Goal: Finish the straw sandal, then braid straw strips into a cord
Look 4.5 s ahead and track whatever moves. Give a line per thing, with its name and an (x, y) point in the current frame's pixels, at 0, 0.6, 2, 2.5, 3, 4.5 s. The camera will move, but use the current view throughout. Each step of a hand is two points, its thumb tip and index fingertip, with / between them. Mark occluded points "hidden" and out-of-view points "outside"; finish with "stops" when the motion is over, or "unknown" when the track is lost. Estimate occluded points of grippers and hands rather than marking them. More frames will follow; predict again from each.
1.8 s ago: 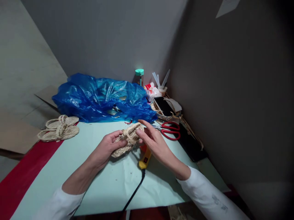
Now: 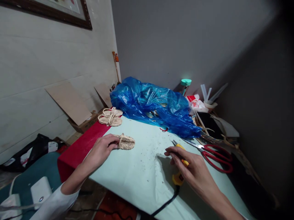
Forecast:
small woven straw sandal: (123, 142) (120, 142) (148, 130) (177, 135) (163, 128) (156, 138)
left hand: (119, 144)/(123, 144) (112, 139)/(113, 140) (146, 138)/(146, 135) (180, 142)/(179, 136) (169, 133)/(166, 126) (165, 140)/(161, 134)
right hand: (173, 155)/(167, 153) (171, 158)/(164, 156) (171, 156)/(164, 151) (180, 150)/(177, 149) (181, 145)/(176, 148) (263, 132)/(245, 128)

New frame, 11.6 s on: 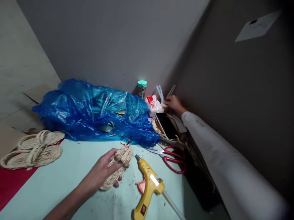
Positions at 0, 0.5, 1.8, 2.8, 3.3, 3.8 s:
small woven straw sandal: (118, 166) (115, 167) (105, 158) (107, 157) stops
left hand: (126, 161)/(123, 155) (122, 163)/(122, 149) (113, 151)/(110, 145) (112, 151)/(113, 144) (108, 152)/(109, 137) (110, 151)/(109, 134)
right hand: (165, 104)/(164, 103) (161, 101)/(161, 100) (173, 100)/(168, 99) (160, 106)/(161, 105) stops

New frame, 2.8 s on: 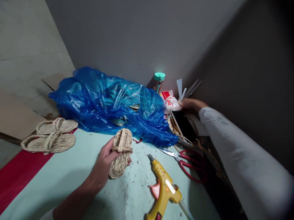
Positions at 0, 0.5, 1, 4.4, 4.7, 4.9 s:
small woven straw sandal: (120, 153) (120, 152) (121, 153) (128, 167) stops
left hand: (125, 147)/(126, 139) (122, 148)/(122, 131) (125, 148)/(122, 129) (134, 156)/(135, 162) (134, 157)/(133, 163) (134, 158)/(134, 160)

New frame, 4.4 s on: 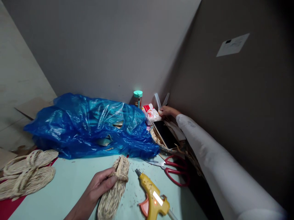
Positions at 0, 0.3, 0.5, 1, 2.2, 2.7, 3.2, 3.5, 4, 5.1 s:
small woven straw sandal: (113, 189) (114, 188) (115, 188) (116, 187) (106, 184) (106, 183) (104, 182) (107, 186) (99, 203) outside
left hand: (118, 175)/(121, 181) (119, 176)/(120, 183) (119, 177)/(121, 180) (120, 177)/(123, 178) (112, 172)/(110, 178) (113, 172)/(108, 179) (108, 167)/(111, 168) (110, 177)/(112, 173) (100, 192)/(103, 185) (103, 216)/(109, 205)

